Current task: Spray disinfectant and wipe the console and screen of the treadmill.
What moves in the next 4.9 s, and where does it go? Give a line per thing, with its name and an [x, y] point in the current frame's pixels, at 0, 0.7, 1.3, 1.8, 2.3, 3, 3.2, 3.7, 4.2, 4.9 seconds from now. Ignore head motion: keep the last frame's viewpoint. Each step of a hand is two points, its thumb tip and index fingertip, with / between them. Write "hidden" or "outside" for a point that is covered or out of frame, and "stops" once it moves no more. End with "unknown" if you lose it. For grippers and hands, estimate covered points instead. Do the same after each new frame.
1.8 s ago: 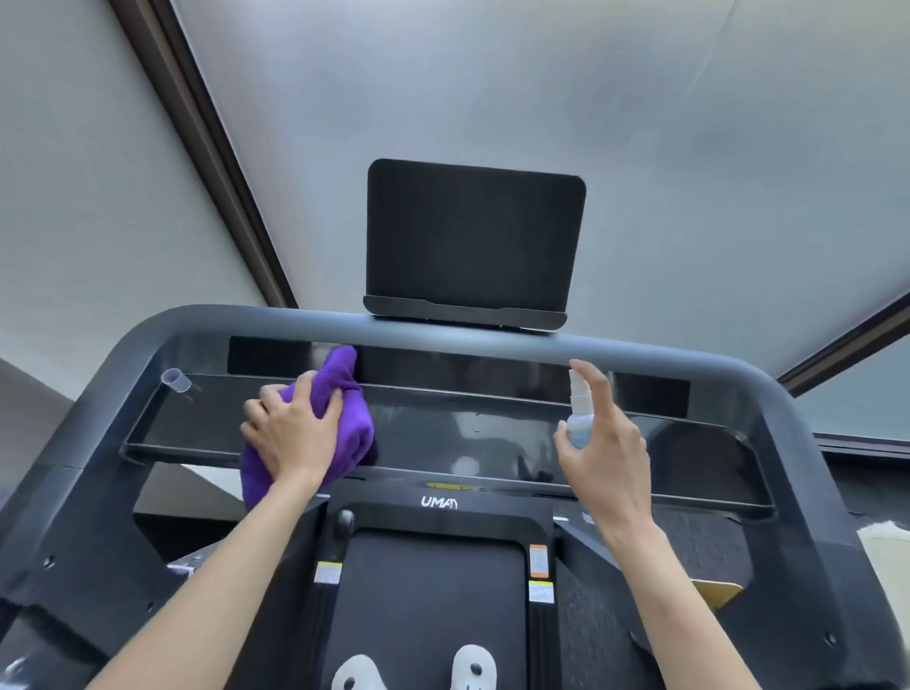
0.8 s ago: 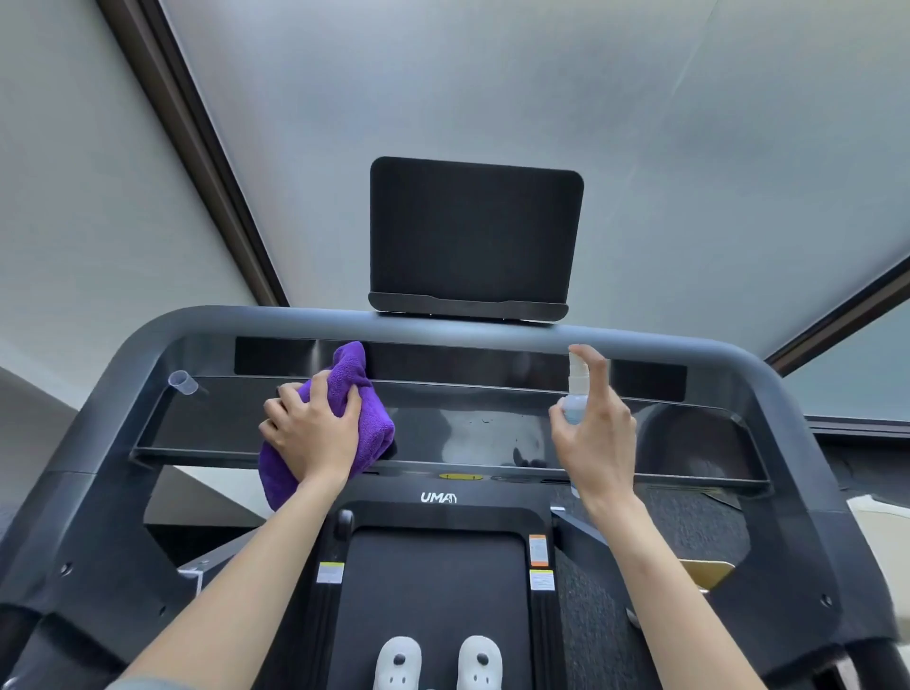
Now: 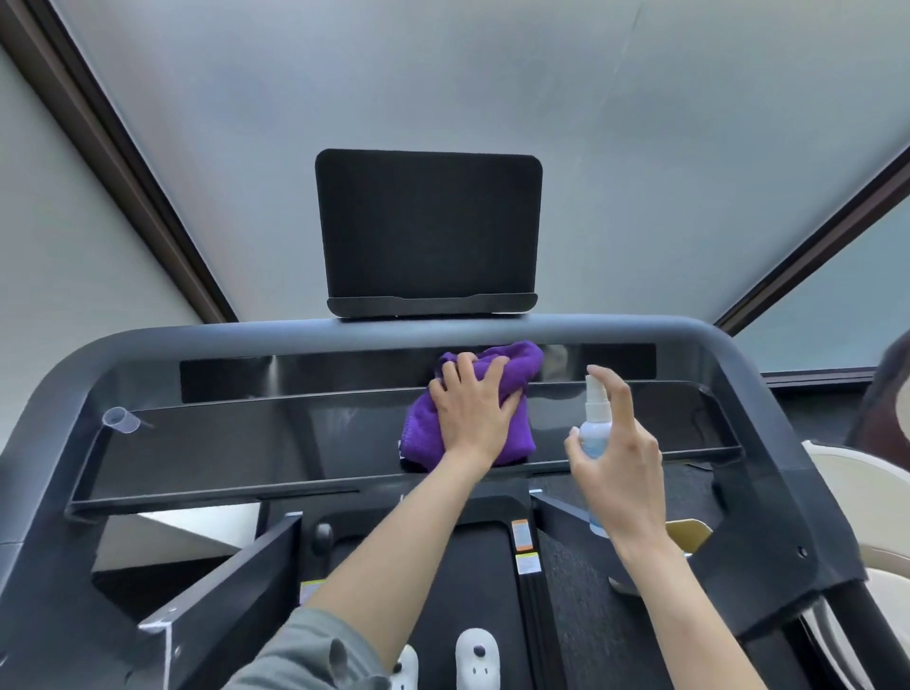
purple towel: [469, 408] [492, 404] [390, 418] [468, 413] [468, 414] [469, 413] [464, 417] [577, 392] [516, 382] [538, 383]
small blue spray bottle: [597, 441] [605, 430] [602, 452] [713, 441] [743, 466] [802, 478] [764, 477] [714, 494] [691, 441] [722, 453]
left hand: [513, 386]/[493, 362] [539, 384]/[519, 360] [430, 391]/[406, 375] [512, 392]/[493, 375] [510, 392]/[492, 375] [509, 391]/[491, 373] [487, 386]/[461, 370] [643, 397]/[623, 368] [559, 369]/[545, 343] [577, 368]/[561, 345]
right hand: [576, 431]/[590, 368] [582, 419]/[601, 355] [582, 440]/[601, 377] [692, 430]/[726, 372] [724, 458]/[762, 400] [787, 465]/[835, 420] [746, 467]/[790, 416] [696, 480]/[724, 422] [671, 430]/[700, 372] [703, 443]/[736, 391]

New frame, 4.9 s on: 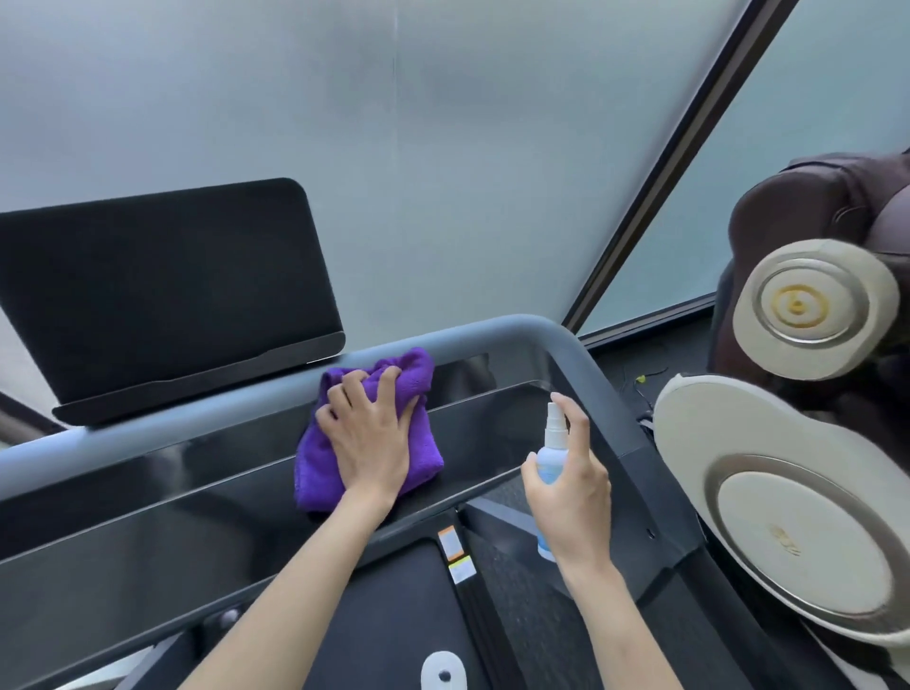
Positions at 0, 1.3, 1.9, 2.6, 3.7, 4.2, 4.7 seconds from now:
purple towel: [368, 431] [448, 464] [315, 474] [246, 480] outside outside [15, 478]
small blue spray bottle: [552, 469] [571, 457] [514, 479] [481, 441] [222, 320] [254, 293] [327, 310]
left hand: [409, 402]/[385, 381] [502, 444]/[483, 424] [367, 426]/[337, 416] [286, 438]/[258, 419] outside outside [21, 423]/outside
right hand: [535, 460]/[552, 400] [551, 442]/[574, 387] [495, 464]/[508, 403] [459, 430]/[465, 368] [216, 312]/[176, 224] [243, 284]/[219, 206] [314, 295]/[312, 231]

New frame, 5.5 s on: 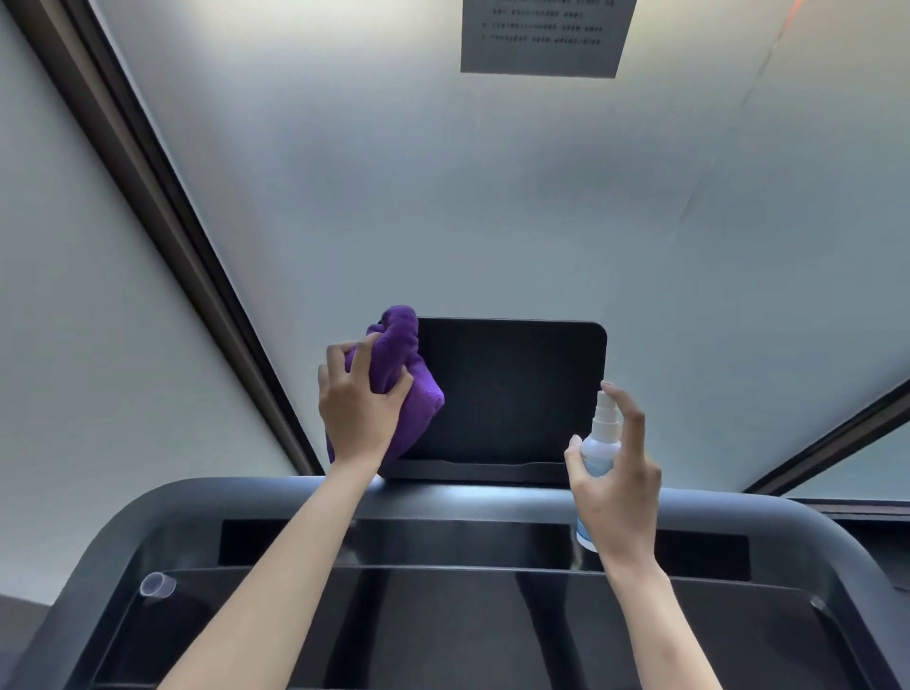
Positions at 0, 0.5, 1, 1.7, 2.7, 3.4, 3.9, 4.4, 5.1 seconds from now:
purple towel: [390, 387] [409, 377] [461, 394] [526, 362] [544, 394] [530, 431] [412, 445] [437, 477] [558, 480]
small blue spray bottle: [600, 460] [612, 454] [624, 459] [677, 470] [712, 497] [721, 513] [608, 483] [610, 507] [707, 531]
left hand: [401, 370]/[380, 341] [422, 352]/[396, 335] [479, 369]/[454, 356] [556, 337]/[530, 317] [619, 377]/[583, 372] [581, 406]/[553, 397] [432, 415]/[408, 404] [484, 434]/[448, 434] [608, 446]/[574, 440]
right hand: [574, 441]/[602, 390] [587, 434]/[616, 381] [597, 439]/[632, 385] [641, 450]/[688, 398] [676, 469]/[727, 423] [687, 487]/[737, 442] [580, 462]/[612, 413] [581, 490]/[612, 438] [673, 508]/[714, 457]

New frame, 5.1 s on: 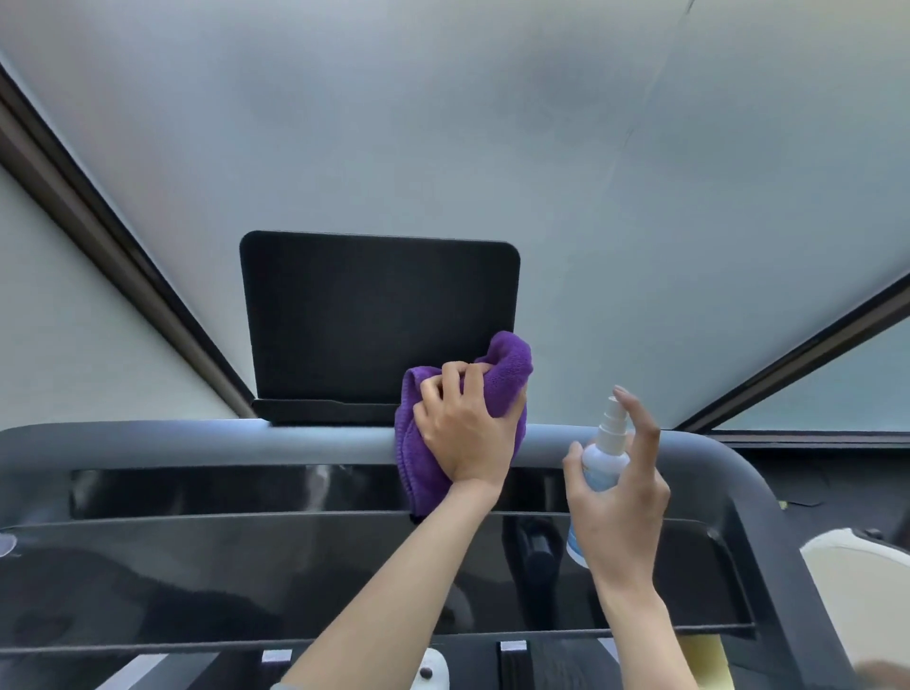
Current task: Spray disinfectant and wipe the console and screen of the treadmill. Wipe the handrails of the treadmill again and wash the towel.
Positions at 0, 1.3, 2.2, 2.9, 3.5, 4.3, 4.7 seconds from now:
purple towel: [462, 420] [603, 508] [684, 621] [735, 522] [753, 565] outside [806, 689]
small blue spray bottle: [601, 472] outside outside outside outside outside outside
left hand: [517, 383]/[483, 377] [693, 493]/[664, 466] [761, 592]/[727, 560] [839, 546]/[793, 513] [863, 596]/[820, 557] outside outside
right hand: [573, 448]/[615, 394] [832, 673]/outside outside outside outside outside outside

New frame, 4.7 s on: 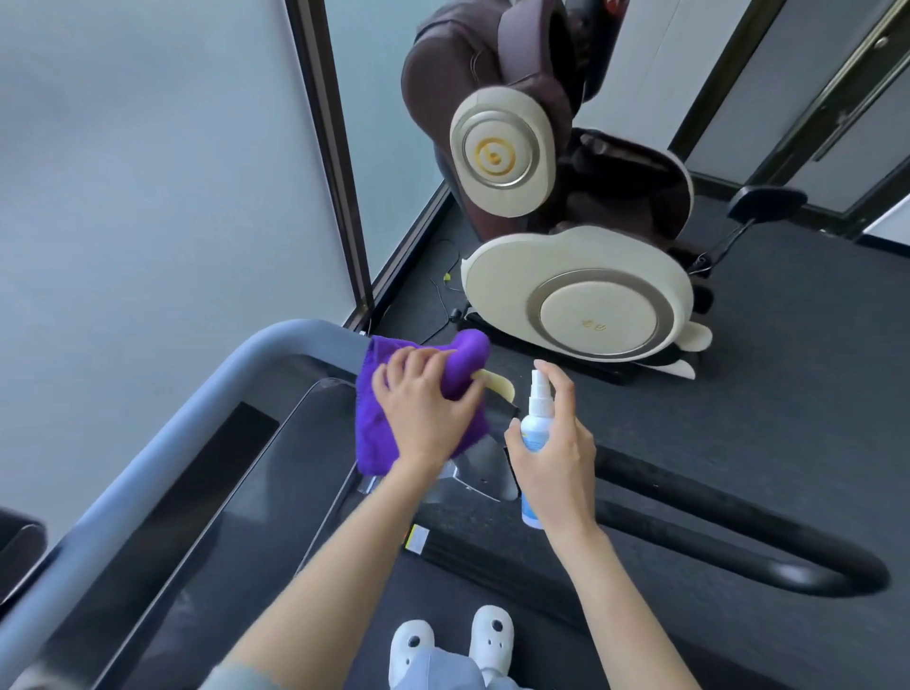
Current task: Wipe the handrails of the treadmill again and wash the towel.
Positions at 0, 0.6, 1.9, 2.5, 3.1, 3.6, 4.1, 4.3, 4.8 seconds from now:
purple towel: [419, 403] [479, 429] [510, 472] [583, 513] [606, 533] [548, 518] [549, 449] [604, 469] [578, 462]
small blue spray bottle: [537, 441] [643, 540] [763, 556] [881, 629] outside [896, 608] [838, 542] [825, 516] [824, 529]
left hand: [481, 375]/[453, 368] [540, 428]/[518, 416] [530, 425]/[518, 426] [604, 463]/[591, 460] [628, 481]/[613, 483] [554, 464]/[538, 466] [603, 418]/[577, 421] [670, 446]/[638, 453] [630, 431]/[592, 442]
right hand: [518, 425]/[534, 366] [627, 511]/[657, 456] [750, 540]/[778, 484] [861, 601]/[904, 556] outside [867, 579]/outside [801, 512]/[849, 469] [791, 489]/[835, 442] [790, 499]/[838, 456]

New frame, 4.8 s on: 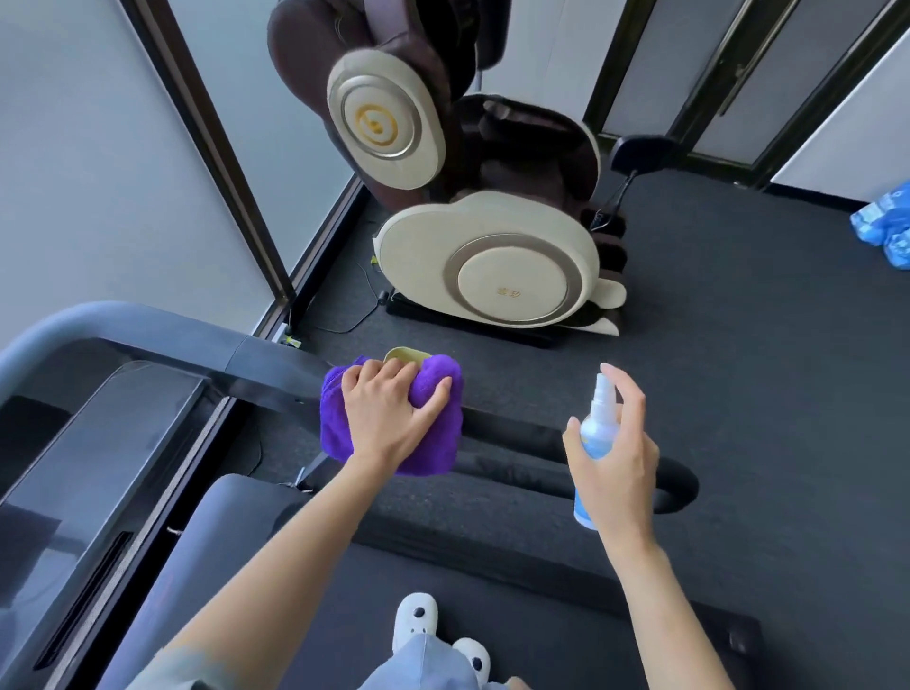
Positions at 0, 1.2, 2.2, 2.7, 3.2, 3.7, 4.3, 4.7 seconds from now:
purple towel: [395, 414] [533, 449] [622, 473] [664, 488] [674, 484] [670, 473] [768, 594] [797, 591]
small blue spray bottle: [597, 444] [758, 461] [799, 461] [816, 414] [751, 422] [696, 388] [753, 436] [738, 436]
left hand: [441, 377]/[415, 393] [573, 405]/[537, 422] [668, 437]/[634, 454] [677, 437]/[654, 452] [669, 436]/[652, 460] [665, 444]/[660, 471] [785, 622]/[757, 621] [815, 621]/[791, 615]
right hand: [576, 421]/[603, 372] [732, 447]/[743, 392] [765, 444]/[793, 393] [779, 415]/[791, 369] [722, 424]/[728, 385] [685, 398]/[694, 372] [733, 453]/[761, 433] [722, 445]/[738, 424]

